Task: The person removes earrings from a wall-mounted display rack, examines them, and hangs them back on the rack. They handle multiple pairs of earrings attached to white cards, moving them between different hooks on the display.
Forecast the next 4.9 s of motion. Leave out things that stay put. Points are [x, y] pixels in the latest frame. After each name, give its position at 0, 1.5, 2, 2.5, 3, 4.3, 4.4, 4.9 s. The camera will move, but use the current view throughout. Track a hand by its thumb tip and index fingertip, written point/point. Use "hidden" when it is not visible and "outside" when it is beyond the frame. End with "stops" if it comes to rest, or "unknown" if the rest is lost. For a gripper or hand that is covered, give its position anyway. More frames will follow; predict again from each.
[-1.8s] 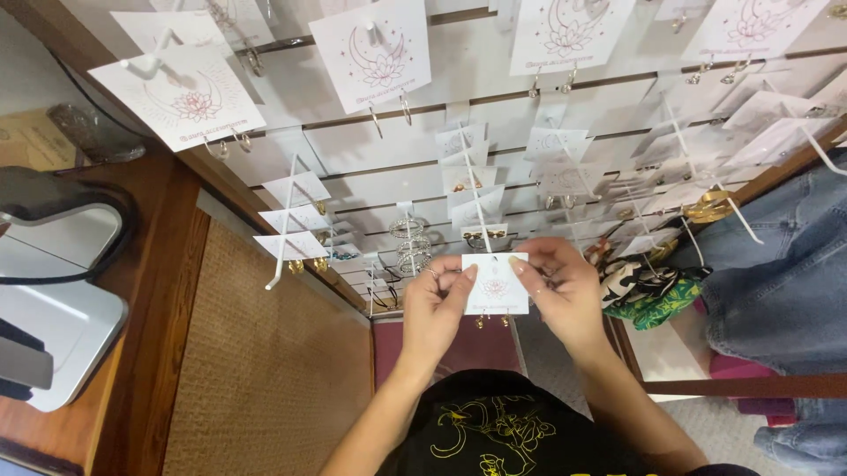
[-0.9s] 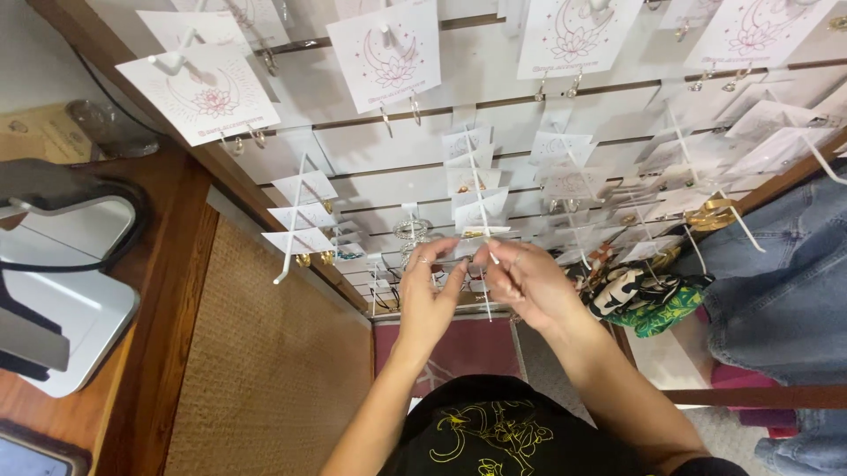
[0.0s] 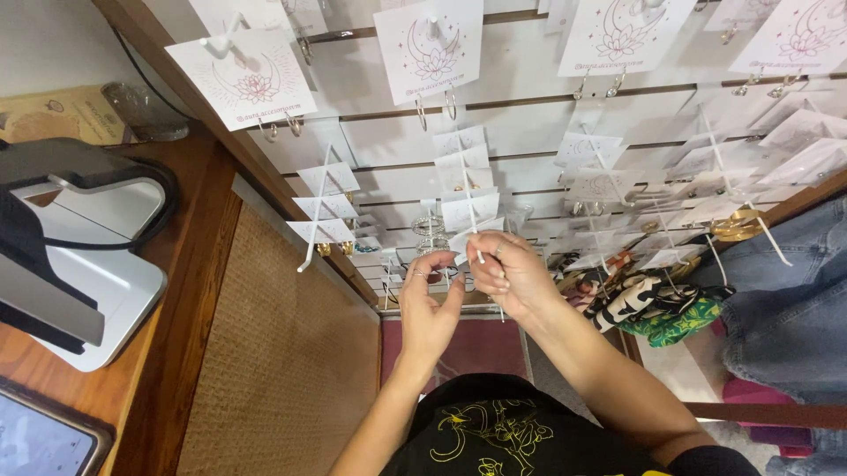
white card with small gold earrings: [462, 246] [466, 249] [471, 261] [469, 263] [464, 257] stops
left hand: [459, 279]/[452, 257] [449, 257]/[434, 250] [453, 266]/[445, 261] [448, 266]/[443, 259] [443, 257]/[429, 240] [515, 340]/[521, 334] [514, 339]/[518, 334] [536, 319]/[541, 309]
right hand: [470, 237]/[467, 253] [489, 243]/[498, 229] [499, 254]/[501, 248] [496, 261]/[499, 243] [503, 257]/[500, 239] [610, 183]/[604, 188] [612, 181]/[603, 188] [590, 189]/[585, 187]

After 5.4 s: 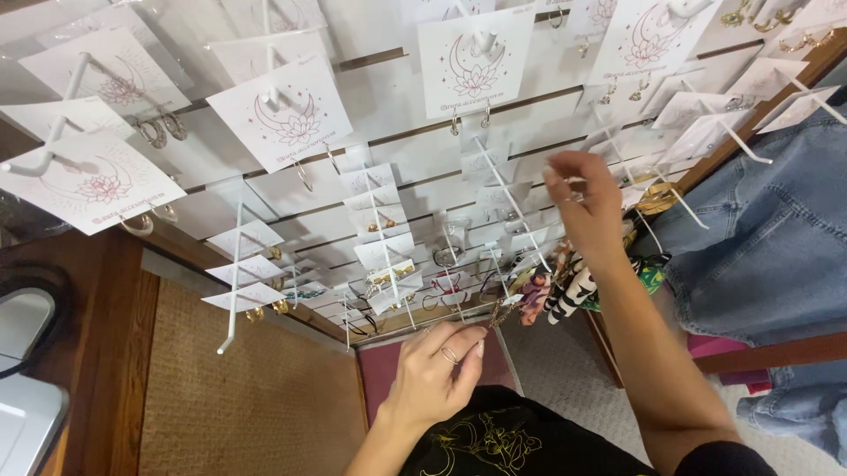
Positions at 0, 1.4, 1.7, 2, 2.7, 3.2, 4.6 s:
left hand: [479, 345]/[483, 336] [441, 368]/[444, 359] [431, 372]/[436, 362] [423, 370]/[427, 361] [437, 366]/[444, 358] [479, 371]/[477, 361] [605, 232]/[597, 219]
right hand: [550, 175]/[551, 160] [496, 167]/[486, 163] [491, 174]/[487, 172] [491, 176]/[488, 174] [577, 259]/[558, 282] [505, 354]/[510, 339] [633, 206]/[632, 201]

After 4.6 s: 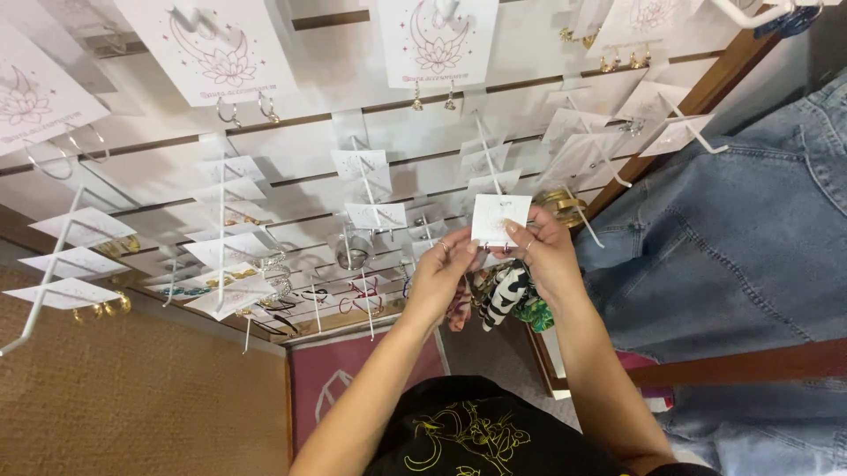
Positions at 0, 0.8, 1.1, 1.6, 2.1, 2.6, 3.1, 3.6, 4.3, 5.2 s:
left hand: [473, 246]/[474, 232] [480, 241]/[479, 234] [481, 241]/[478, 235] [468, 278]/[464, 261] [435, 319]/[434, 302] [422, 325]/[424, 314] [392, 333]/[394, 324] [362, 341]/[366, 334] [346, 346]/[350, 339] [349, 350]/[354, 342]
right hand: [507, 221]/[510, 216] [518, 220]/[507, 225] [515, 224]/[504, 231] [511, 219]/[512, 208] [522, 206]/[535, 193] [568, 206]/[581, 206] [442, 211]/[439, 202] [383, 216]/[383, 195] [394, 226]/[395, 212] [385, 206]/[379, 194]

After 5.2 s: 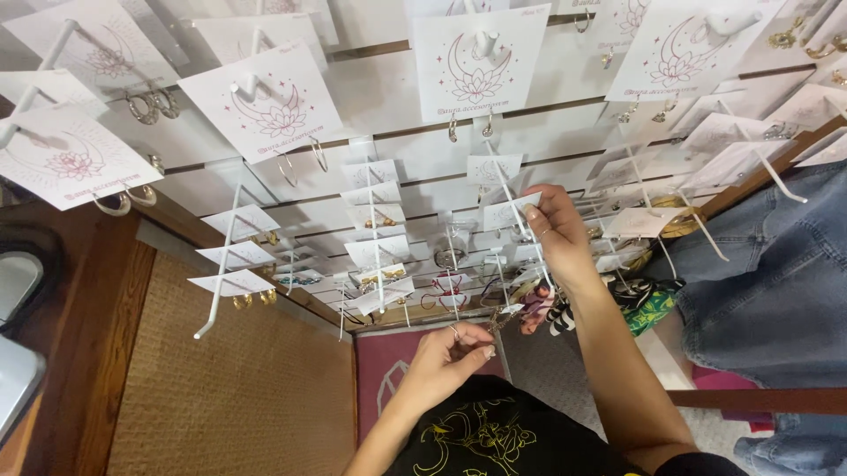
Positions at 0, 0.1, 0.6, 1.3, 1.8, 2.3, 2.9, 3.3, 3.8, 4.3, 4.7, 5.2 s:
white card with small pink earrings: [642, 221] [642, 221] [642, 221] [642, 221] [642, 221] [642, 221] [642, 221] [642, 221] [642, 221] [642, 221] [630, 225] [621, 211]
left hand: [490, 351]/[494, 344] [490, 353]/[492, 345] [487, 360]/[489, 345] [467, 371]/[467, 348] [489, 343]/[504, 341] [554, 329]/[556, 337] [515, 337]/[517, 344] [511, 335]/[514, 340] [509, 337]/[510, 344] [516, 341]/[522, 348] [561, 335]/[563, 342] [562, 330]/[566, 337]
right hand: [528, 210]/[524, 198] [528, 211]/[524, 195] [536, 220]/[540, 190] [550, 231]/[565, 198] [780, 282]/[789, 275] [578, 253]/[544, 261] [511, 217]/[505, 222] [506, 216]/[502, 219] [506, 216]/[503, 227] [628, 238]/[617, 246] [659, 213]/[638, 228] [639, 202]/[634, 212]

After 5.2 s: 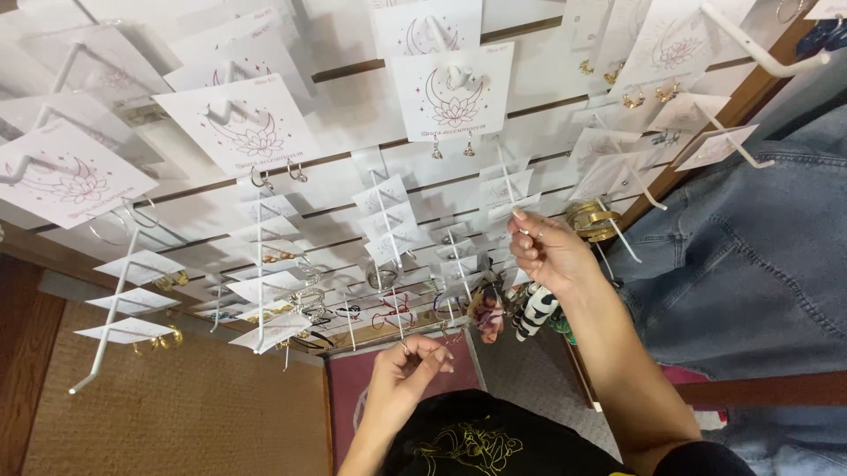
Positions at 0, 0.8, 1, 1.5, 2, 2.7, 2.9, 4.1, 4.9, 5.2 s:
white card with small pink earrings: [506, 227] [496, 227] [496, 227] [491, 234] [490, 242] [499, 255] [500, 256] [505, 260] [474, 328] [470, 350]
left hand: [442, 352]/[448, 359] [451, 352]/[456, 336] [469, 332]/[458, 298] [469, 291]/[446, 258] [481, 288]/[484, 269] [473, 264]/[479, 272] [474, 265]/[481, 275] [445, 235]/[488, 247] [466, 326]/[474, 323] [465, 343]/[470, 346]
right hand: [517, 218]/[515, 229] [525, 235]/[510, 249] [534, 223]/[543, 202] [513, 220]/[531, 205] [516, 232]/[541, 226] [520, 239]/[529, 222] [512, 240]/[509, 235] [517, 244]/[511, 237] [519, 294]/[503, 296] [520, 220]/[521, 204]

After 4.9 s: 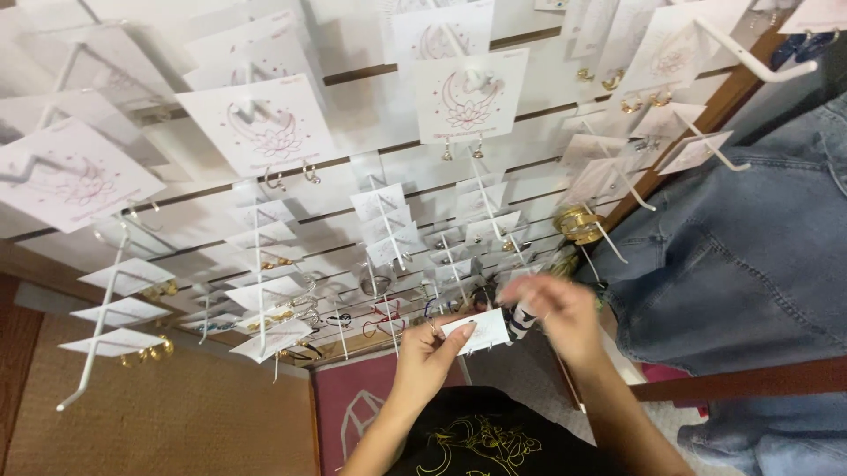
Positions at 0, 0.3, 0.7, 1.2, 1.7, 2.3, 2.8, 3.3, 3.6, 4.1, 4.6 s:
white card with small pink earrings: [478, 331] [474, 353] [463, 368] [464, 375] [465, 358] [450, 317] [427, 324] [423, 329] [432, 328] [442, 331] [448, 344]
white card with green heart earrings: [492, 229] [490, 227] [495, 246] [506, 257] [511, 263] [475, 336] [447, 341] [442, 348] [448, 347] [457, 352] [462, 368]
white earring card with moon logo: [482, 202] [482, 202] [482, 202] [482, 202] [482, 202] [482, 202] [482, 202] [477, 206] [485, 249] [501, 261] [503, 262]
left hand: [470, 328]/[476, 326] [470, 346]/[473, 349] [461, 357]/[460, 366] [468, 364]/[467, 365] [455, 346]/[460, 361] [430, 345]/[452, 341] [426, 349]/[428, 360] [421, 351]/[420, 374] [428, 351]/[431, 355] [437, 353]/[436, 365] [442, 365]/[447, 361]
right hand: [523, 295]/[506, 297] [519, 223]/[519, 208] [506, 232]/[507, 223] [515, 239]/[515, 230] [525, 245]/[527, 234] [489, 328]/[487, 320] [530, 218]/[535, 214] [495, 203]/[492, 195] [509, 238]/[503, 229] [512, 244]/[498, 235] [510, 242]/[505, 236]

